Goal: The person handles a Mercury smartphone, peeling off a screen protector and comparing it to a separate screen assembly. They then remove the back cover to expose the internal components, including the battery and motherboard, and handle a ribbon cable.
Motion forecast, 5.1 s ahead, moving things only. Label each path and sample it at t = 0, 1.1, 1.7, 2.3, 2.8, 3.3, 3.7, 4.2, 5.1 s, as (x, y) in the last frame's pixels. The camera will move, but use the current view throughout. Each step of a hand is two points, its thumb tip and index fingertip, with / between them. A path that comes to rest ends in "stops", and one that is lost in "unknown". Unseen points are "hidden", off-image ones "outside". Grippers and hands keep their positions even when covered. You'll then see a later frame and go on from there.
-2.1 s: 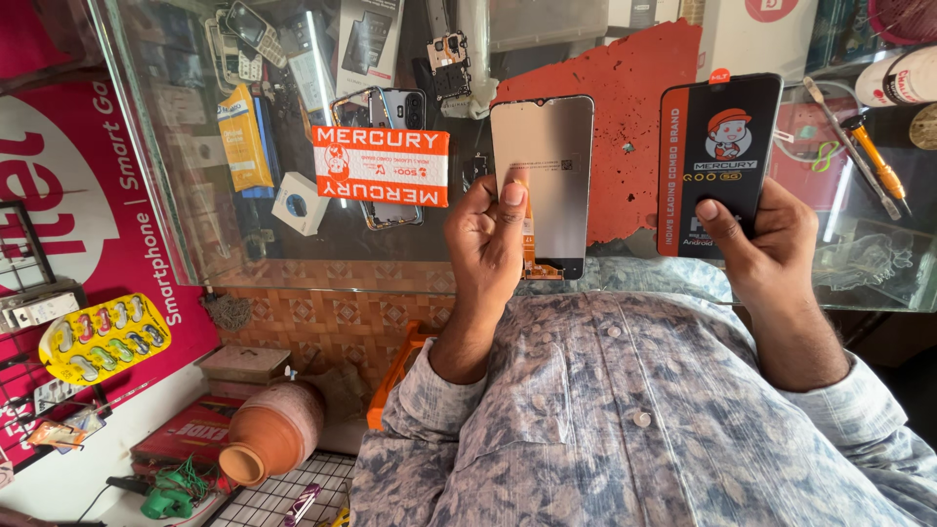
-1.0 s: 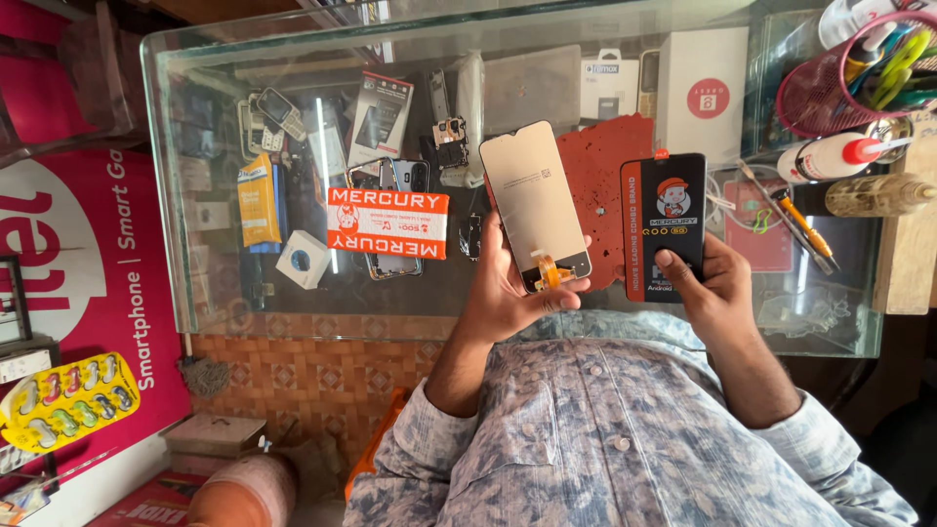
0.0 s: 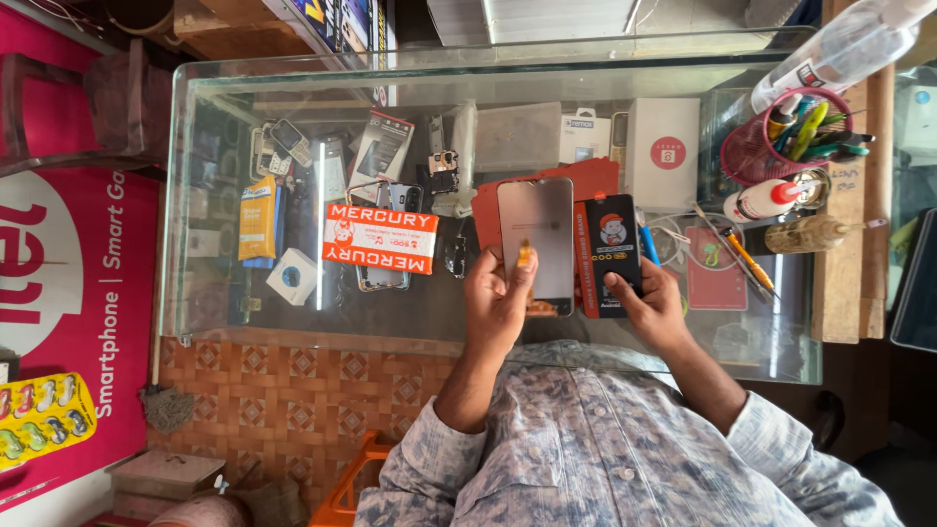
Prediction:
phone screen assembly with silver back and orange ribbon cable: (536, 246) (534, 241) (538, 197) (552, 214) (510, 224) (521, 252) (553, 262) (555, 256) (546, 260)
black Mercury HD+ phone screen with orange-striped film: (608, 256) (631, 258) (650, 256) stops
left hand: (531, 260)/(528, 258) (513, 249)/(497, 220) (510, 291)/(542, 219) (518, 313)/(544, 243) (483, 259)/(529, 242) (460, 257)/(567, 254) (514, 283)/(566, 207) (521, 281)/(566, 203) (514, 290)/(561, 202)
right hand: (609, 276)/(603, 264) (631, 279)/(625, 267) (647, 278)/(642, 267) (644, 278)/(640, 267) (643, 279)/(639, 270) (649, 281)/(646, 269) (647, 282)/(646, 279) (648, 280)/(647, 272) (646, 278)/(639, 267)

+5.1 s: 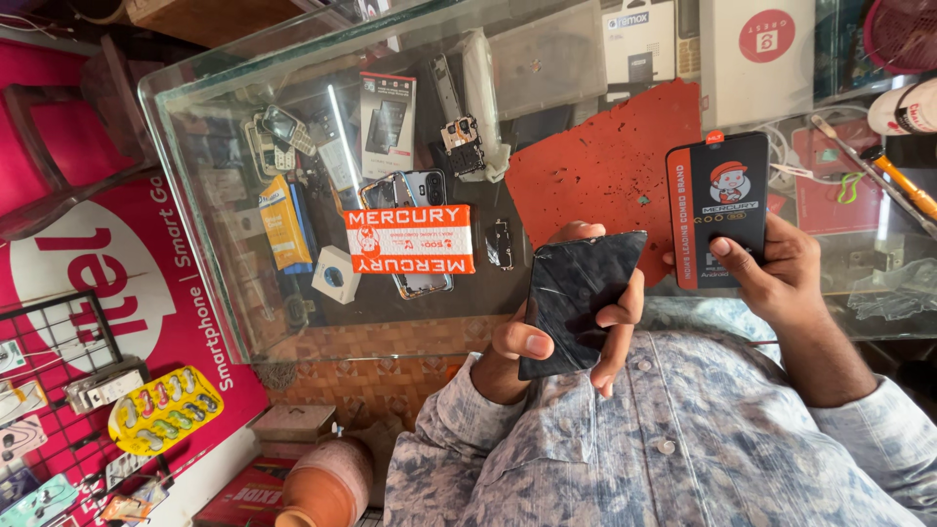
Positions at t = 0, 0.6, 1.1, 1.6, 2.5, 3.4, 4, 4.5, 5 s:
phone screen assembly with silver back and orange ribbon cable: (580, 303) (566, 294) (452, 240) (515, 271) (541, 279) (555, 277) (556, 290) (557, 290) (567, 291)
black Mercury HD+ phone screen with orange-striped film: (717, 212) (706, 214) stops
left hand: (545, 343)/(592, 221) (567, 340)/(566, 206) (496, 240)/(418, 211) (557, 267)/(470, 222) (521, 238)/(517, 231) (517, 232)/(516, 228) (513, 227)/(519, 216) (535, 237)/(535, 233) (548, 239)/(546, 238)

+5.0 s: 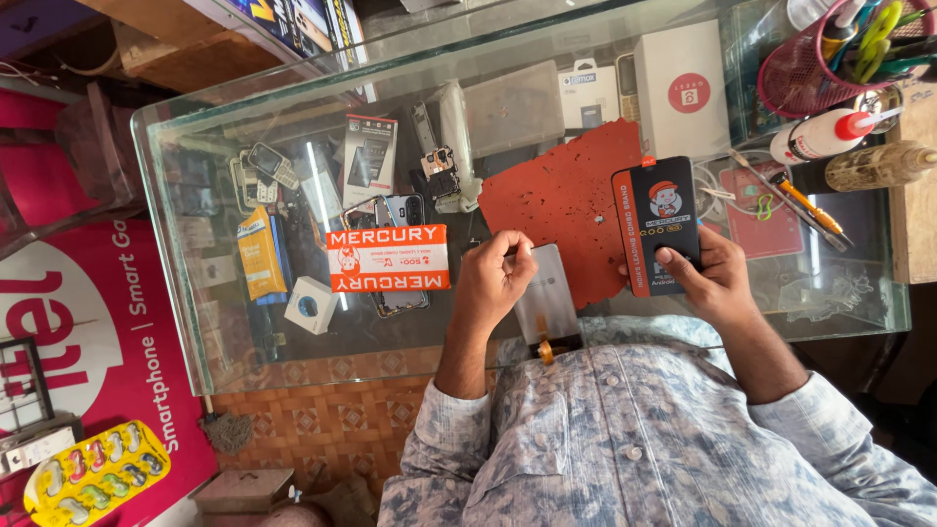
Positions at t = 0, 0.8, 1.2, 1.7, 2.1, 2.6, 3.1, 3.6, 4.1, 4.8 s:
phone screen assembly with silver back and orange ribbon cable: (546, 299) (554, 303) (555, 301) (551, 303) (546, 301) (331, 292) (304, 295) (326, 286) stops
black Mercury HD+ phone screen with orange-striped film: (657, 227) (660, 227) (662, 227) (660, 228) (662, 227) (656, 225) (654, 228) (652, 227) (635, 223) (618, 232)
left hand: (528, 248)/(526, 248) (534, 259)/(527, 259) (531, 257)/(526, 257) (523, 255)/(523, 256) (527, 279)/(521, 257) (299, 271)/(279, 249) (274, 275)/(258, 258) (276, 266)/(266, 259) (587, 238)/(577, 197) (604, 227)/(616, 218)
right hand: (665, 251)/(655, 239) (666, 253)/(657, 240) (667, 253)/(657, 242) (665, 253)/(657, 242) (667, 252)/(655, 237) (667, 249)/(654, 231) (663, 253)/(649, 234) (657, 250)/(646, 232) (641, 244)/(629, 231) (631, 242)/(623, 237)

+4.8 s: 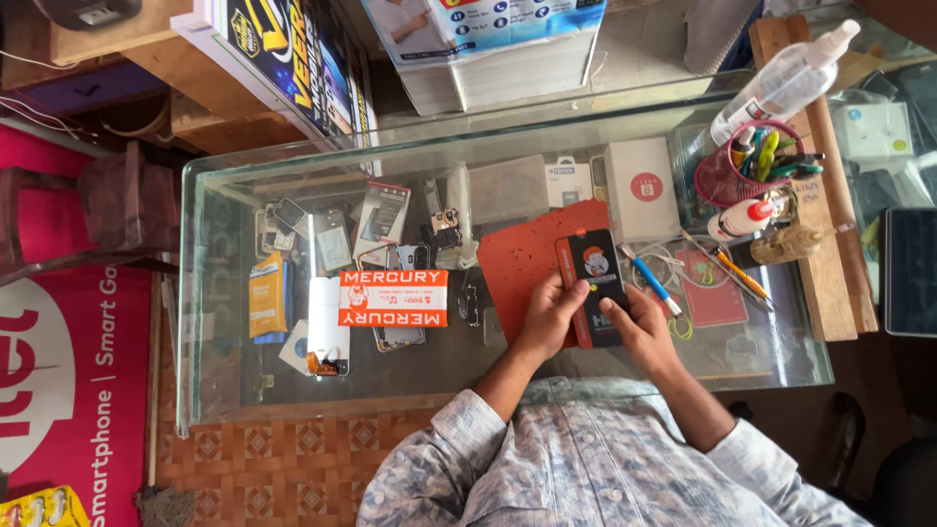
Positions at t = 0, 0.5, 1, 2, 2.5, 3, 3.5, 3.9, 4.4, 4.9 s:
black Mercury HD+ phone screen with orange-striped film: (593, 288) (582, 283) (579, 287) (591, 285) (582, 284) (609, 272) stops
blue-handled cutter tool: (650, 280) (650, 280) (662, 265) stops
left hand: (582, 281)/(591, 274) (571, 278)/(577, 265) (571, 281)/(582, 266) (583, 284)/(589, 267) (572, 285)/(572, 269) (524, 247)/(517, 247) (524, 238)/(513, 243) (525, 245)/(515, 245) (496, 260)/(488, 262) (460, 297)/(464, 291)
right hand: (604, 298)/(598, 295) (604, 302)/(598, 296) (668, 271)/(675, 270) (674, 278)/(671, 273) (598, 330)/(590, 305) (616, 313)/(611, 299) stops

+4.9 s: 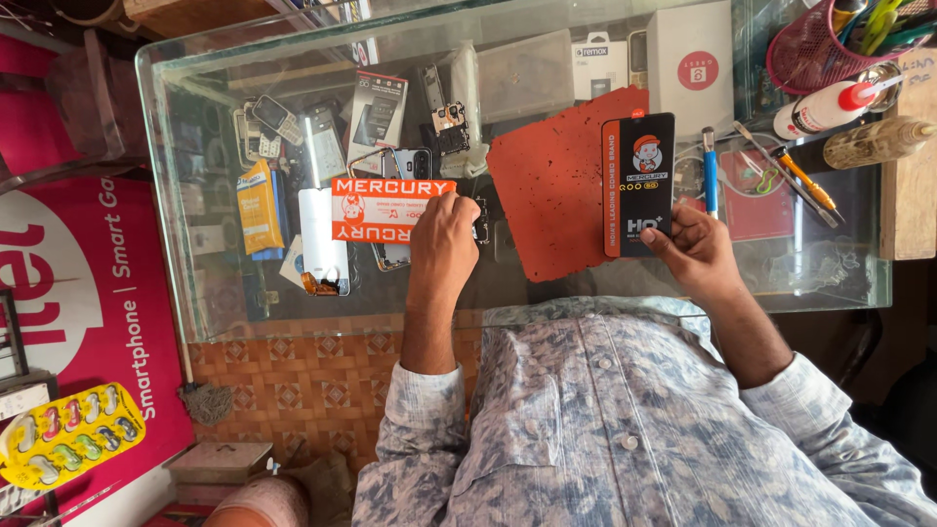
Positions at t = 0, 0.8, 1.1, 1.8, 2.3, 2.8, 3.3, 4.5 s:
black Mercury HD+ phone screen with orange-striped film: (638, 186) (638, 186) (636, 187) (631, 188) (631, 189) (628, 191) (604, 192) (593, 204)
small black phone component: (482, 222) (480, 219) (470, 208) (494, 186) (451, 200) (461, 174) stops
left hand: (465, 220)/(469, 213) (495, 234)/(467, 216) (473, 221)/(457, 205) (495, 200)/(484, 180) (455, 215)/(442, 198) (458, 188)/(444, 173) (550, 188)/(604, 177) (591, 203)/(619, 187)
right hand: (646, 236)/(640, 217) (647, 235)/(640, 219) (645, 235)/(639, 220) (643, 236)/(635, 221) (644, 236)/(635, 223) (643, 238)/(634, 223) (624, 242)/(616, 227) (931, 200)/(930, 201)

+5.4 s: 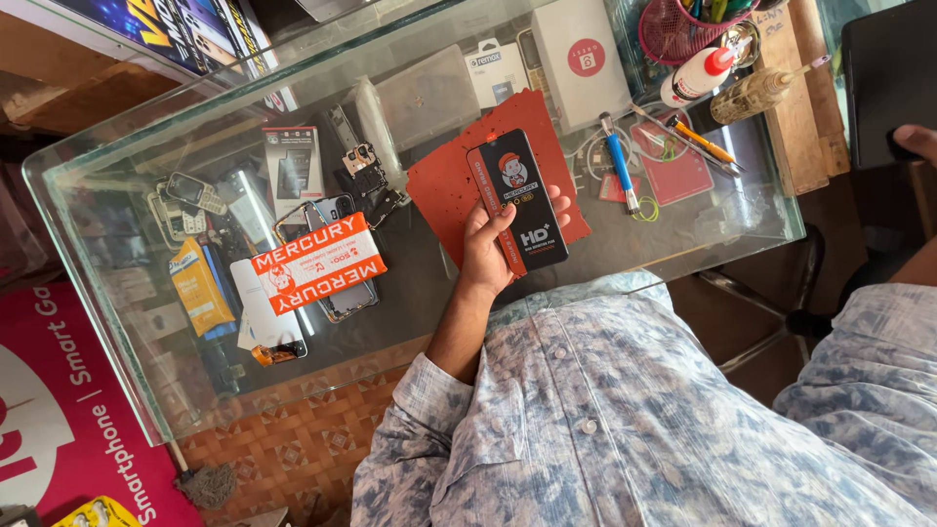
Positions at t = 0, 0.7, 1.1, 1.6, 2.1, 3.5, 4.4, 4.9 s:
black Mercury HD+ phone screen with orange-striped film: (517, 202) (512, 203) (507, 212) (509, 210) (511, 207) (510, 207) (503, 249) (531, 273)
plain black smartphone: (892, 88) (871, 257) (860, 348) (704, 354) (694, 347) hidden hidden hidden
left hand: (509, 205)/(533, 182) (509, 204)/(532, 183) (474, 197)/(528, 186) (465, 196)/(529, 182) (466, 195)/(533, 182) (469, 196)/(526, 179) (434, 240)/(516, 208) (467, 286)/(503, 196)
right hand: (843, 126)/(851, 123) (832, 189)/(845, 183) (817, 319)/(811, 320) (689, 341)/(686, 348) (680, 332)/(664, 328) (666, 316)/(669, 312) (590, 269)/(619, 264) (547, 381)/(546, 306)

